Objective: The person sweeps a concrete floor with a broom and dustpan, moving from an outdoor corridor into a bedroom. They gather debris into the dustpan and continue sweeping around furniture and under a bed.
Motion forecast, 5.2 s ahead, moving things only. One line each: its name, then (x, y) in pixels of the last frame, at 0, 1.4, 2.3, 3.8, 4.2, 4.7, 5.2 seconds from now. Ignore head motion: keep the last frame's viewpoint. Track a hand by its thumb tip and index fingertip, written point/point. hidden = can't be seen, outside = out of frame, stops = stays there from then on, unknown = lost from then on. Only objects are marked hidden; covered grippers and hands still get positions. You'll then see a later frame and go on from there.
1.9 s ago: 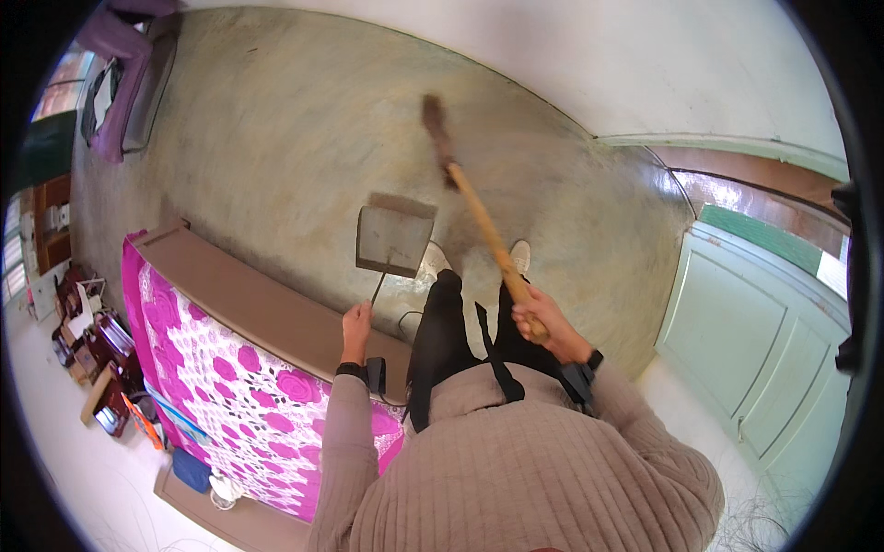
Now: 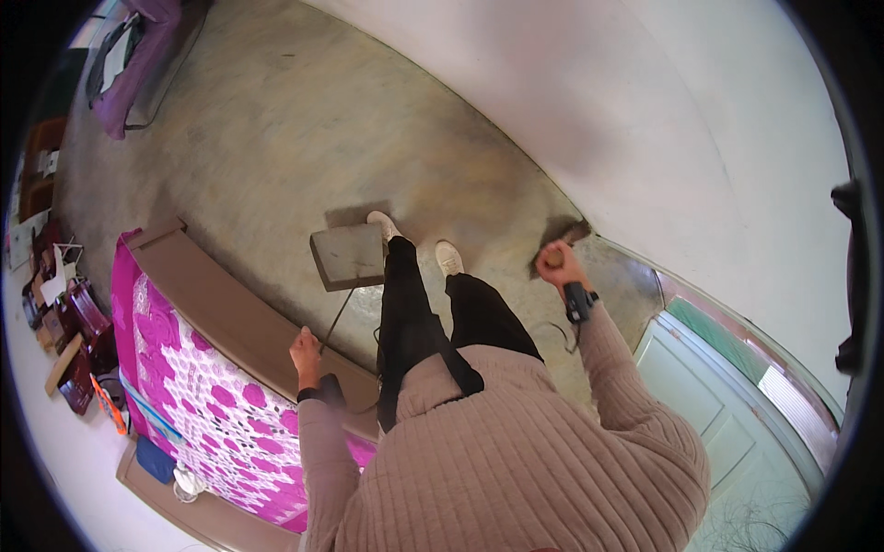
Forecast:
broom with wooden handle: (557, 246) (279, 45) (324, 116) (281, 117) (286, 127) (377, 174) (367, 176)
long-handled metal dustpan: (348, 259) (315, 194) (318, 215) (336, 252) (337, 234) (343, 246) (386, 280)
left hand: (304, 326)/(315, 342) (317, 256)/(331, 266) (343, 246)/(360, 252) (362, 276)/(376, 282) (361, 259)/(376, 264) (370, 257)/(385, 263) (437, 300)/(449, 302)
right hand: (542, 253)/(546, 247) (332, 71)/(337, 70) (425, 94)/(423, 89) (360, 85)/(347, 82) (373, 111)/(344, 99) (497, 111)/(462, 104) (432, 200)/(437, 196)

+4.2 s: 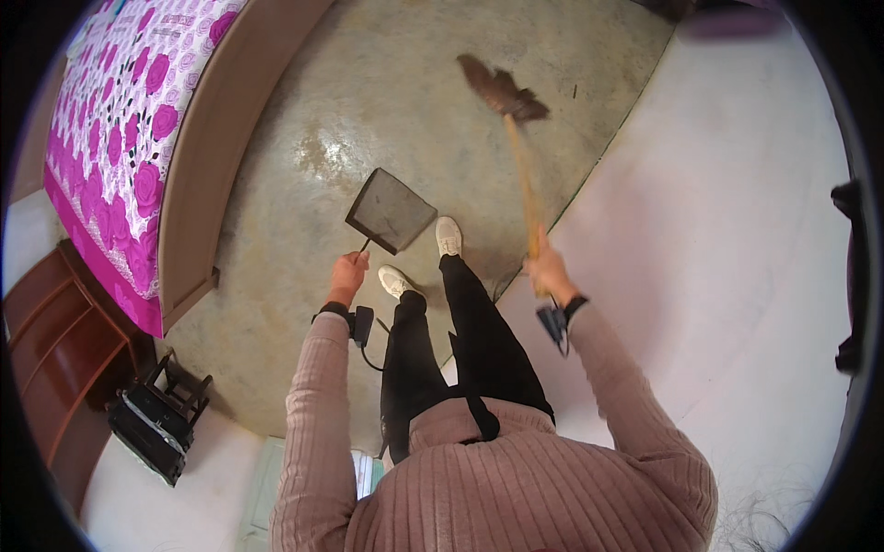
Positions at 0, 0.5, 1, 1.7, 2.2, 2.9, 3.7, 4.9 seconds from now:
broom with wooden handle: (518, 149) (465, 269) (466, 271) (339, 184) (340, 263) (286, 211) (293, 304) (344, 188)
long-handled metal dustpan: (389, 214) (376, 220) (349, 277) (322, 307) (318, 307) (312, 311) (335, 342) (339, 305)
left hand: (367, 252)/(364, 266) (370, 258)/(366, 270) (345, 335)/(344, 341) (332, 355)/(340, 360) (322, 343)/(333, 348) (341, 353)/(353, 359) (362, 377)/(374, 379) (336, 368)/(344, 379)
right hand: (531, 259)/(544, 223) (536, 397)/(538, 357) (448, 334)/(451, 336) (397, 244)/(401, 249) (437, 322)/(438, 306) (362, 261)/(357, 249) (384, 329)/(359, 300) (464, 225)/(452, 223)

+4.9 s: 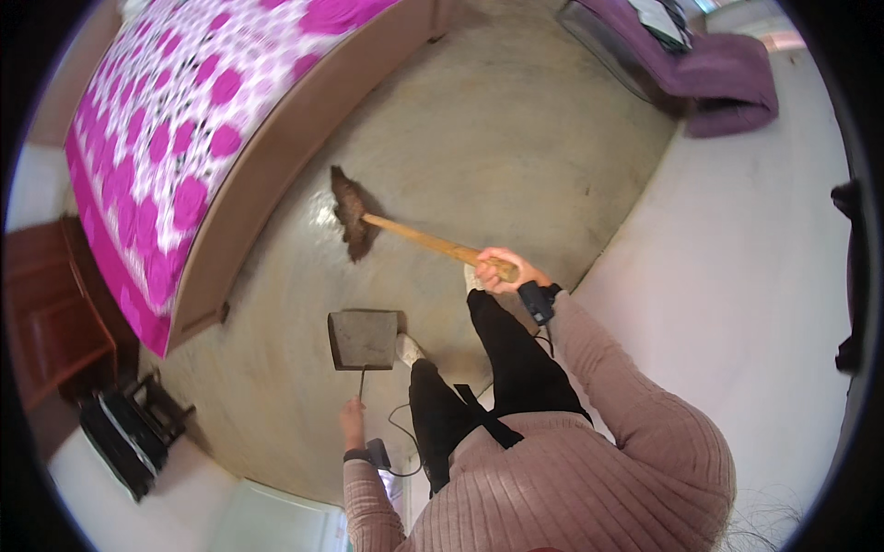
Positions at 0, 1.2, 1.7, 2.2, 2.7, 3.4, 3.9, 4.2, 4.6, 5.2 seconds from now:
broom with wooden handle: (399, 229) (656, 179) (689, 133) (687, 127) (662, 125) (574, 27) (560, 74) (608, 134) (667, 140) (581, 118)
long-handled metal dustpan: (363, 341) (530, 123) (565, 112) (579, 125) (604, 113) (542, 97) (512, 121) (512, 124) (520, 128) (519, 131)
left hand: (355, 398)/(361, 410) (489, 124)/(479, 141) (536, 108)/(526, 118) (551, 116)/(542, 126) (584, 114)/(583, 126) (542, 126)/(541, 143) (501, 149)/(505, 167) (501, 153)/(502, 171) (503, 152)/(497, 168) (513, 153)/(505, 165)
right hand: (491, 264)/(481, 263) (630, 202)/(637, 194) (682, 170)/(677, 172) (679, 139)/(685, 140) (649, 153)/(656, 159) (607, 78)/(600, 67) (627, 139)/(614, 115) (689, 201)/(673, 178) (688, 190)/(687, 184) (651, 178)/(633, 172)

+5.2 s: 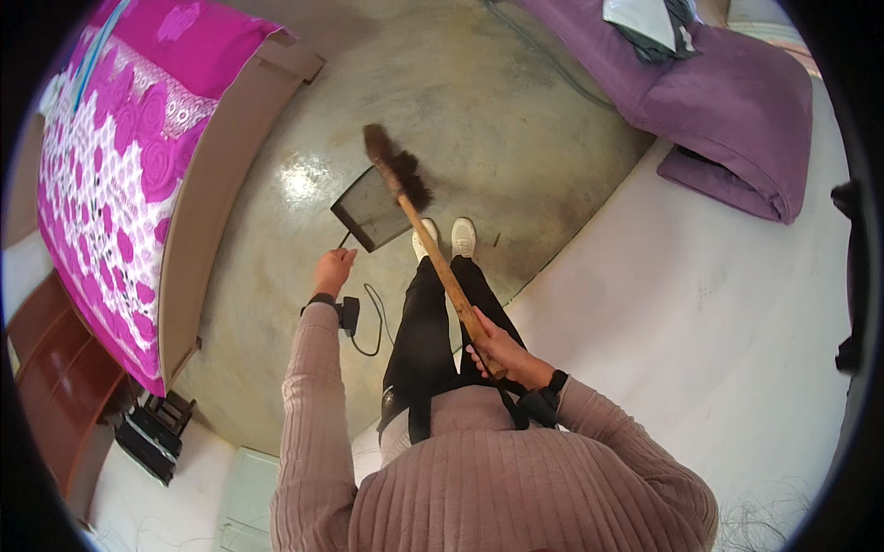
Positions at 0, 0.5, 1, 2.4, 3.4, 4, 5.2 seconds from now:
broom with wooden handle: (421, 232) (440, 132) outside outside hidden outside hidden
long-handled metal dustpan: (373, 211) (370, 192) (362, 120) outside outside outside outside
left hand: (355, 252)/(349, 263) (347, 238)/(345, 253) (332, 186)/(342, 206) (344, 16)/(353, 32) outside outside outside
right hand: (474, 347)/(477, 309) (552, 268)/(530, 240) (439, 22)/(447, 26) outside unknown

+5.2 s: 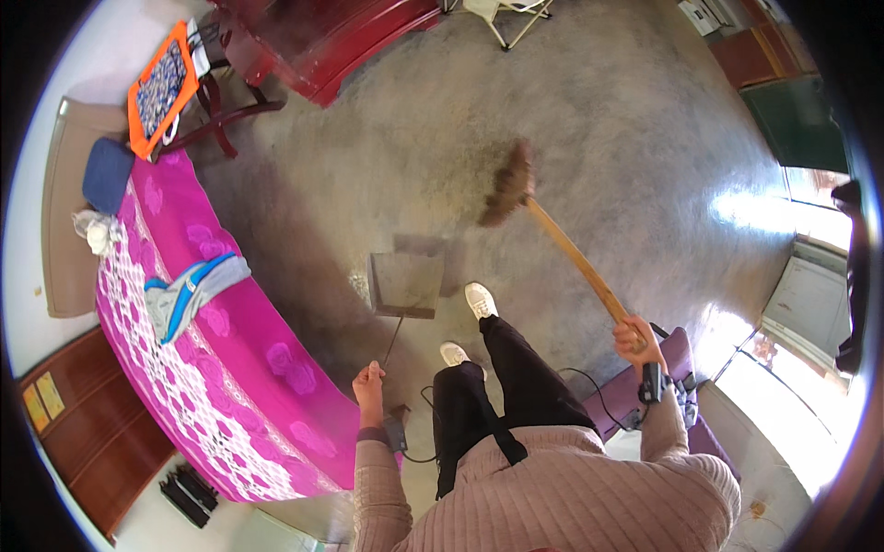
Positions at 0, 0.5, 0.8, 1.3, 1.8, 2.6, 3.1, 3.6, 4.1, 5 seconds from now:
broom with wooden handle: (552, 229) (536, 152) (414, 66) (516, 64) (689, 218) (604, 342) (717, 272) (735, 271) (659, 321) (601, 349)
long-handled metal dustpan: (405, 286) (405, 239) (407, 195) (432, 137) (526, 114) (675, 158) (700, 182) (704, 195) (710, 239) (681, 281)
left hand: (375, 363)/(382, 377) (360, 299)/(365, 315) (361, 253)/(367, 269) (382, 188)/(382, 206) (470, 112)/(462, 126) (660, 101)/(648, 97) (696, 136)/(688, 128) (704, 171)/(695, 160) (709, 214)/(703, 201) (723, 245)/(726, 235)
right hand: (625, 318)/(626, 323) (589, 259)/(583, 248) (474, 129)/(473, 129) (589, 141)/(585, 145) (704, 302)/(701, 302) (593, 338)/(590, 338) (718, 237)/(717, 236) (723, 260)/(714, 256) (654, 254)/(647, 263) (606, 339)/(601, 344)

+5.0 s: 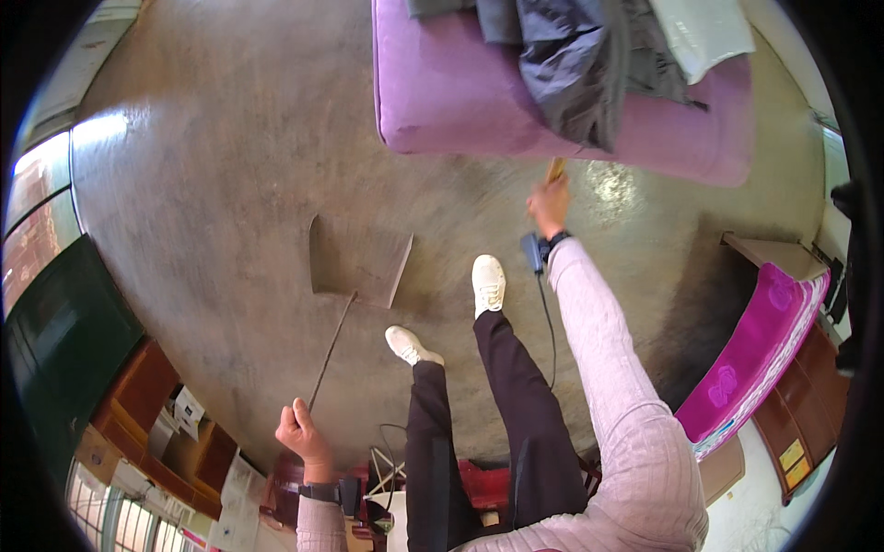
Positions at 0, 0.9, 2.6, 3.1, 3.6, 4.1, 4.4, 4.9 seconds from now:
broom with wooden handle: (555, 170) (550, 221) (526, 496) (553, 509) (595, 487) (626, 466) (624, 463) (633, 441)
long-handled metal dustpan: (359, 264) (355, 282) (417, 388) (534, 415) (599, 417) (625, 411) (623, 402) (626, 395)
left hand: (294, 398)/(299, 425) (281, 364)/(285, 391) (360, 409)/(345, 400) (507, 424)/(484, 424) (594, 420)/(579, 426) (613, 436)/(605, 441) (623, 440)/(615, 450) (630, 446)/(619, 458)
right hand: (538, 183)/(548, 176) (574, 381)/(587, 359) (443, 549)/(447, 542) (479, 546)/(480, 541) (541, 525)/(541, 518) (587, 490)/(585, 486) (606, 465)/(606, 465) (629, 433)/(629, 435)

